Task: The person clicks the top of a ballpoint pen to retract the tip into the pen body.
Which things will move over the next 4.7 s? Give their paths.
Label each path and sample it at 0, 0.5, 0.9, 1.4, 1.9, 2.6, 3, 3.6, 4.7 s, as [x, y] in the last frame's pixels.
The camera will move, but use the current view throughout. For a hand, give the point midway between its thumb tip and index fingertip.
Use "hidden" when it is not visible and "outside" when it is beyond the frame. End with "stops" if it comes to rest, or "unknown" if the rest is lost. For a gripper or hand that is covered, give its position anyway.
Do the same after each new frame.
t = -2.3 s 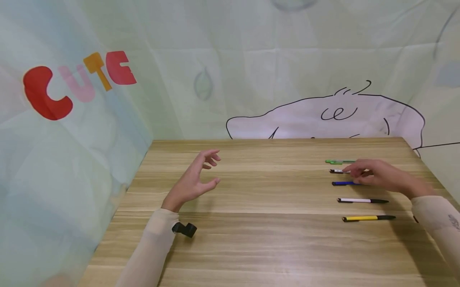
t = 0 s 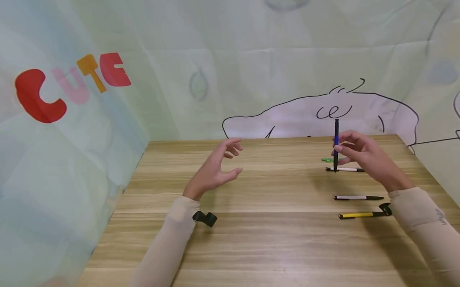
blue pen with black grip: [336, 145] [322, 142] [312, 142] [301, 145] [292, 146] [289, 147] [289, 147] [287, 152] [314, 160]
left hand: [233, 155] [243, 150] [260, 144] [275, 138] [281, 136] [282, 140] [282, 140] [276, 142] [236, 147]
right hand: [324, 146] [311, 143] [302, 143] [291, 146] [283, 147] [280, 147] [280, 147] [277, 152] [303, 161]

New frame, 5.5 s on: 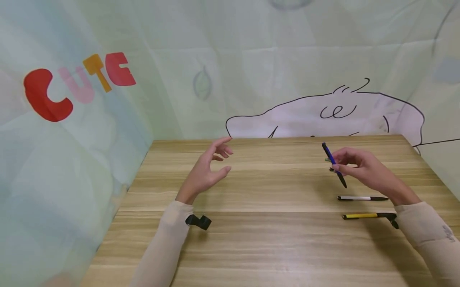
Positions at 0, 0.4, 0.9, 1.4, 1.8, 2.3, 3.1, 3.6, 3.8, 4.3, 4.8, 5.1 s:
blue pen with black grip: [334, 165] [339, 167] [344, 170] [355, 173] [356, 179] [357, 184] [351, 182] stops
white pen with black grip: [363, 199] [363, 199] [363, 199] [363, 199] [363, 199] [363, 199] [363, 199] [363, 199] [359, 198] [360, 198] [359, 193] [355, 186]
left hand: [223, 153] [218, 155] [214, 157] [213, 156] [210, 156] [211, 155] [211, 155] [212, 155] [212, 155] [214, 155] [216, 155] [220, 154]
right hand: [322, 164] [328, 164] [334, 168] [342, 170] [343, 177] [342, 184] [342, 178] [342, 190] [342, 195] [344, 198] [342, 193] [338, 186]

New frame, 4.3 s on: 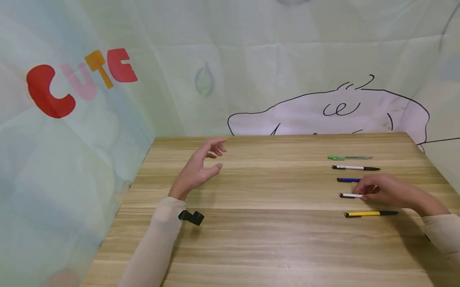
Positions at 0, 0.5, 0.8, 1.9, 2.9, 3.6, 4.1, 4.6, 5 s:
white pen with black grip: [363, 196] [362, 192] [358, 185] [337, 167] [316, 157] [303, 151] [297, 149] stops
left hand: [216, 153] [218, 153] [222, 151] [240, 148] [263, 144] [279, 143] [284, 141] stops
right hand: [347, 196] [344, 192] [340, 184] [323, 166] [303, 156] [292, 149] [287, 147] stops

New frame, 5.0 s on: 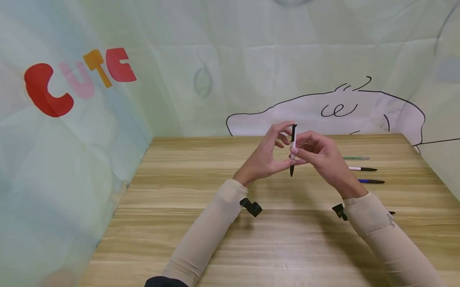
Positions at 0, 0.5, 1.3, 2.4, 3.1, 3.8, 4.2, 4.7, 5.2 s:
white pen with black grip: [293, 150] [292, 149] [301, 158] [345, 172] [358, 178] [365, 193] [363, 196] [364, 194] [358, 195]
left hand: [285, 143] [284, 142] [260, 146] [227, 153] [214, 156] stops
right hand: [283, 148] [282, 148] [290, 157] [329, 171] [342, 175] [347, 190] [346, 194] [346, 193] [349, 198]

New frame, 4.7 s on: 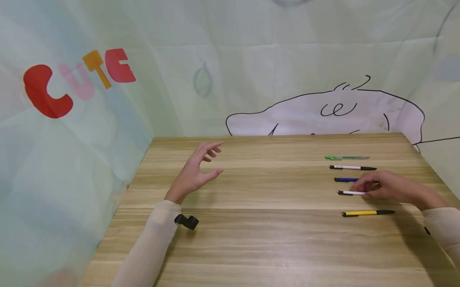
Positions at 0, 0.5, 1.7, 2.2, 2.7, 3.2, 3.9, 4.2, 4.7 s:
yellow pen with black grip: [368, 213] [368, 213] [362, 212] [357, 203] [348, 191] [334, 178] [317, 167] [311, 163] [304, 158]
left hand: [214, 157] [214, 157] [215, 156] [217, 156] [225, 154] [238, 151] [256, 149] [266, 149] [275, 147]
right hand: [346, 192] [348, 197] [347, 211] [343, 200] [335, 188] [322, 175] [306, 162] [300, 158] [293, 153]

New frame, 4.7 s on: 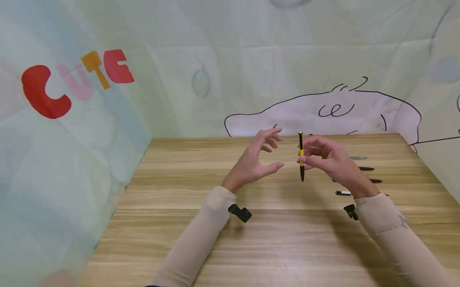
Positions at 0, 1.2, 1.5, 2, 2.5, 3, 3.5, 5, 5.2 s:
yellow pen with black grip: [301, 156] [288, 151] [288, 151] [288, 151] [288, 151] [287, 152] [288, 156] [326, 178] [331, 182]
left hand: [274, 147] [282, 144] [281, 145] [282, 144] [281, 144] [280, 146] [272, 148] [227, 158] [223, 160]
right hand: [291, 154] [279, 150] [278, 148] [278, 147] [278, 147] [277, 149] [278, 154] [313, 175] [318, 179]

